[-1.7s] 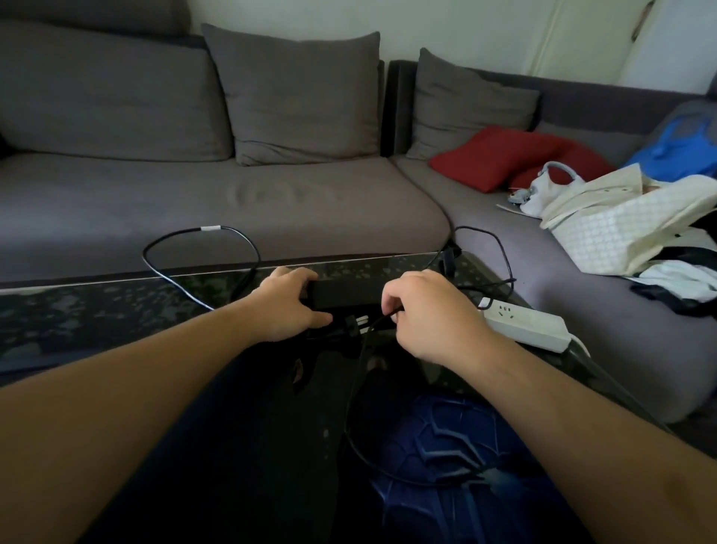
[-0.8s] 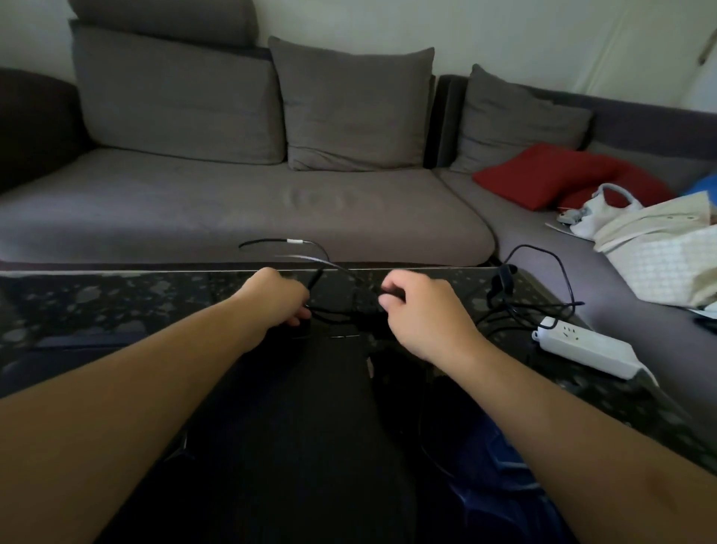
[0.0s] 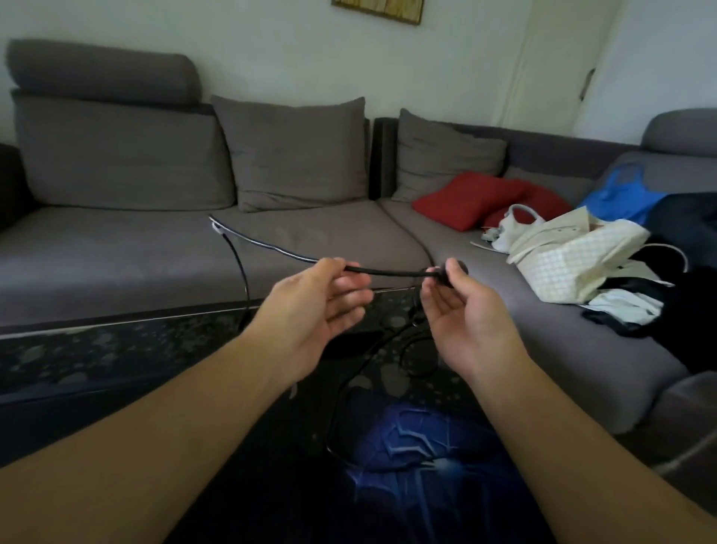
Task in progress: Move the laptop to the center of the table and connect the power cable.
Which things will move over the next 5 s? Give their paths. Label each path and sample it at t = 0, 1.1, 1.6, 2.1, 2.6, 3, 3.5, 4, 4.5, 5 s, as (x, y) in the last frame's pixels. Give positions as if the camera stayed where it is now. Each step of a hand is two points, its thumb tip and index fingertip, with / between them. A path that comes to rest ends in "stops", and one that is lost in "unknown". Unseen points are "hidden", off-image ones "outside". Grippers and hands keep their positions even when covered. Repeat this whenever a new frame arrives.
black power adapter with cable: (375, 273) (356, 331) (347, 334) (344, 335) (347, 334) (346, 335) (346, 335) (347, 337) (344, 336) (321, 337)
left hand: (345, 263)/(363, 271) (457, 344)/(466, 333) (459, 343)/(459, 336) (458, 340)/(455, 329) (457, 342)/(453, 335) (458, 342)/(454, 335) (458, 341)/(451, 335) (457, 341)/(452, 333) (455, 343)/(455, 340) (362, 364)/(359, 348)
right hand: (443, 264)/(438, 266) (504, 315)/(507, 318) (486, 318)/(489, 327) (477, 316)/(481, 317) (479, 320)/(483, 320) (475, 319)/(477, 319) (475, 319)/(478, 321) (472, 322)/(474, 323) (464, 323)/(471, 323) (427, 340)/(420, 320)

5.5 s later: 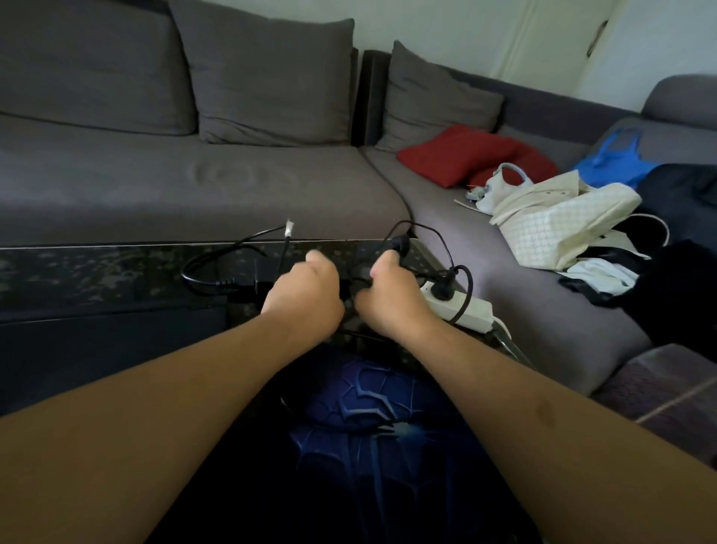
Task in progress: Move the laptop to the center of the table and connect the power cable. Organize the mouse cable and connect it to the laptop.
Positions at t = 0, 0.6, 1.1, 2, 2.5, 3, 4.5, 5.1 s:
black power adapter with cable: (347, 288) (445, 129) (486, 61) outside hidden outside (149, 261) (160, 175)
left hand: (326, 289)/(316, 278) (407, 145)/(407, 126) (425, 64)/(453, 34) outside unknown
right hand: (363, 294)/(371, 276) (363, 245)/(357, 247) (329, 287)/(323, 275) outside unknown

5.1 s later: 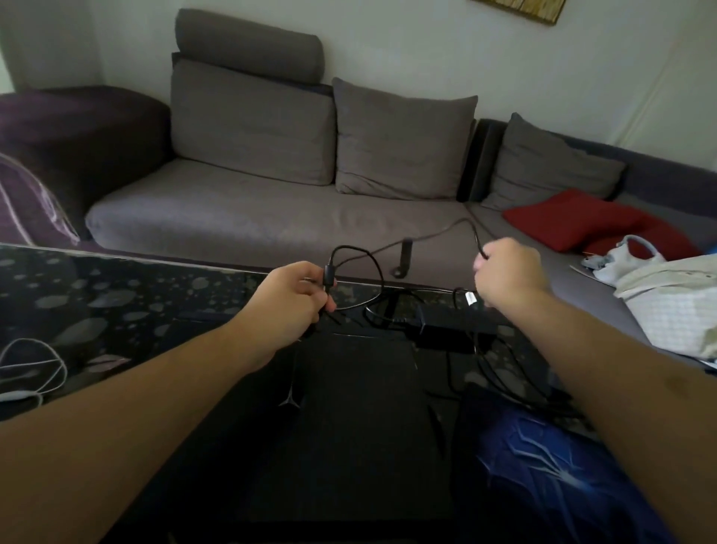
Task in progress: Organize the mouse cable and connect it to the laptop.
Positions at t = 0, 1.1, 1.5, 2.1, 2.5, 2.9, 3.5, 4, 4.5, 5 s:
black power adapter with cable: (403, 245) (356, 284) (340, 247) (329, 151) (290, 175) (286, 191) (259, 196) (249, 180) (249, 180) (350, 311)
black laptop: (297, 421) (289, 417) (290, 409) (207, 518) outside outside outside (193, 503) (278, 418) (284, 424)
left hand: (319, 295)/(335, 284) (289, 317)/(270, 318) (293, 288)/(271, 292) (271, 318)/(241, 272) (223, 352)/(192, 293) (187, 340)/(187, 294) (200, 327)/(176, 297) (239, 295)/(234, 245) (276, 299)/(265, 273) (276, 318)/(265, 311)
right hand: (489, 274)/(483, 281) (316, 301)/(316, 323) (321, 274)/(316, 298) (287, 196)/(272, 199) (244, 205)/(211, 233) (235, 252)/(208, 259) (209, 276)/(212, 285) (346, 275)/(392, 313) (339, 288)/(371, 312) (355, 321)/(379, 314)

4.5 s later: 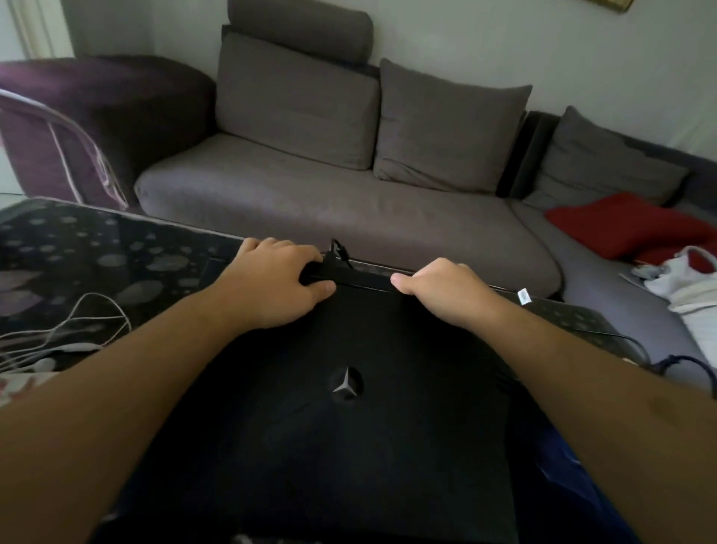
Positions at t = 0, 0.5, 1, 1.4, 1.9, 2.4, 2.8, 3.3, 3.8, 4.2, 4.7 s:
black power adapter with cable: (339, 251) (409, 297) (412, 273) (424, 299) (420, 298) (440, 296) (454, 314) stops
blue Spider-Man mouse pad: (571, 477) (571, 477) (571, 477) (571, 477) (571, 477) (571, 477) (571, 477) (571, 477) (631, 522) (692, 540) outside
left hand: (336, 278)/(323, 252) (329, 298)/(315, 290) (327, 296)/(314, 296) (327, 301)/(315, 301) (323, 302)/(315, 298) (324, 302)/(314, 297) (346, 340)/(355, 322) outside/(536, 535) outside outside/(691, 540) outside
right hand: (398, 273)/(431, 301) (402, 310)/(426, 305) (429, 265)/(426, 259) (432, 286)/(401, 237) (434, 307)/(440, 310) (460, 259)/(454, 236) (480, 368)/(469, 352) outside/(529, 535) outside outside outside

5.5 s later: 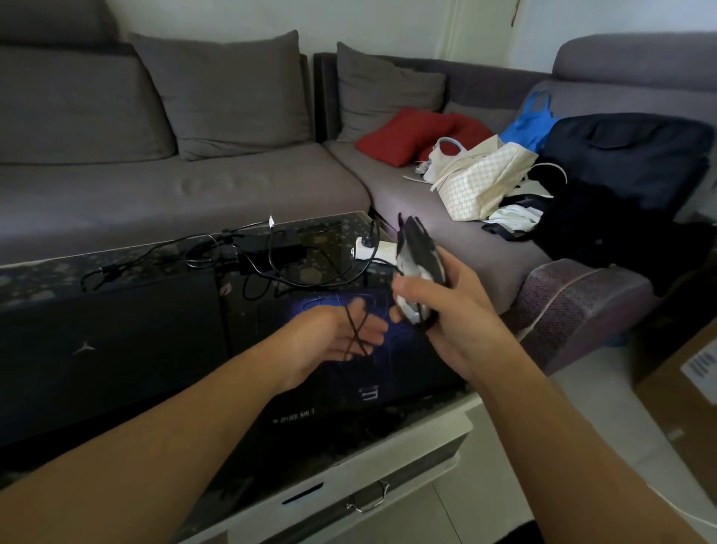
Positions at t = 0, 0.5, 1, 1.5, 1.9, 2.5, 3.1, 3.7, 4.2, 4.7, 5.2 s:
black and silver wired mouse: (418, 271) (346, 309) (294, 245) (301, 295) (267, 272) (304, 333) (280, 269) (268, 303) (336, 325) (377, 323) (397, 352)
left hand: (362, 305)/(383, 331) (355, 279)/(366, 291) (277, 211)/(300, 234) (298, 249)/(308, 284) (275, 258)/(260, 266) (310, 289)/(322, 319) (273, 233)/(294, 259) (269, 261)/(278, 292) (322, 301)/(347, 310) (299, 269)/(310, 253) (320, 295)/(328, 251)
right hand: (389, 289)/(394, 265) (369, 326)/(352, 290) (319, 399)/(327, 407) (315, 284)/(330, 316) (341, 288)/(311, 291) (376, 203)/(344, 201) (389, 295)/(363, 276) (371, 265)/(355, 279) (335, 297)/(348, 306) (386, 365)/(397, 337) (413, 287)/(406, 289)

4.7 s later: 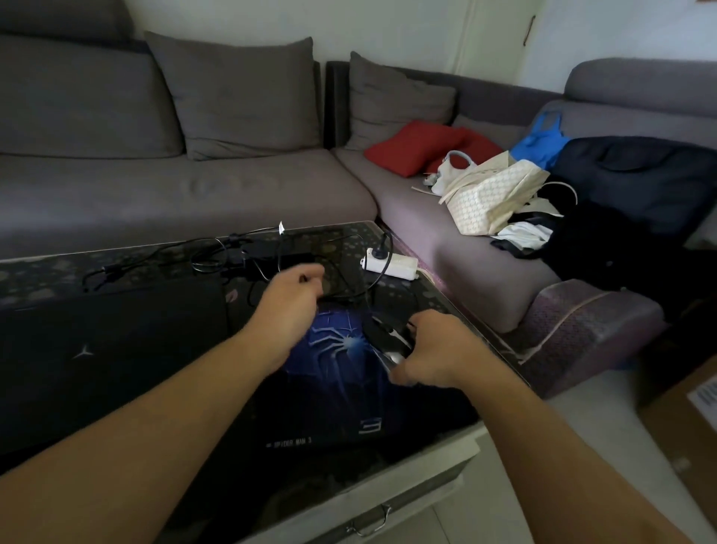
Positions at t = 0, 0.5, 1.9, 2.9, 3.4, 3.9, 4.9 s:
black and silver wired mouse: (390, 341) (410, 372) stops
left hand: (313, 282)/(325, 265) (335, 309)/(344, 264) (223, 293)/(238, 301) (236, 309)/(230, 292) (230, 294)/(216, 276) (232, 294)/(223, 273) (225, 290)/(224, 268)
right hand: (401, 387)/(412, 358) (431, 306)/(422, 307) (288, 325)/(289, 313) (256, 300)/(249, 295) (252, 302)/(242, 296) (251, 305)/(244, 301) (249, 308)/(236, 305)

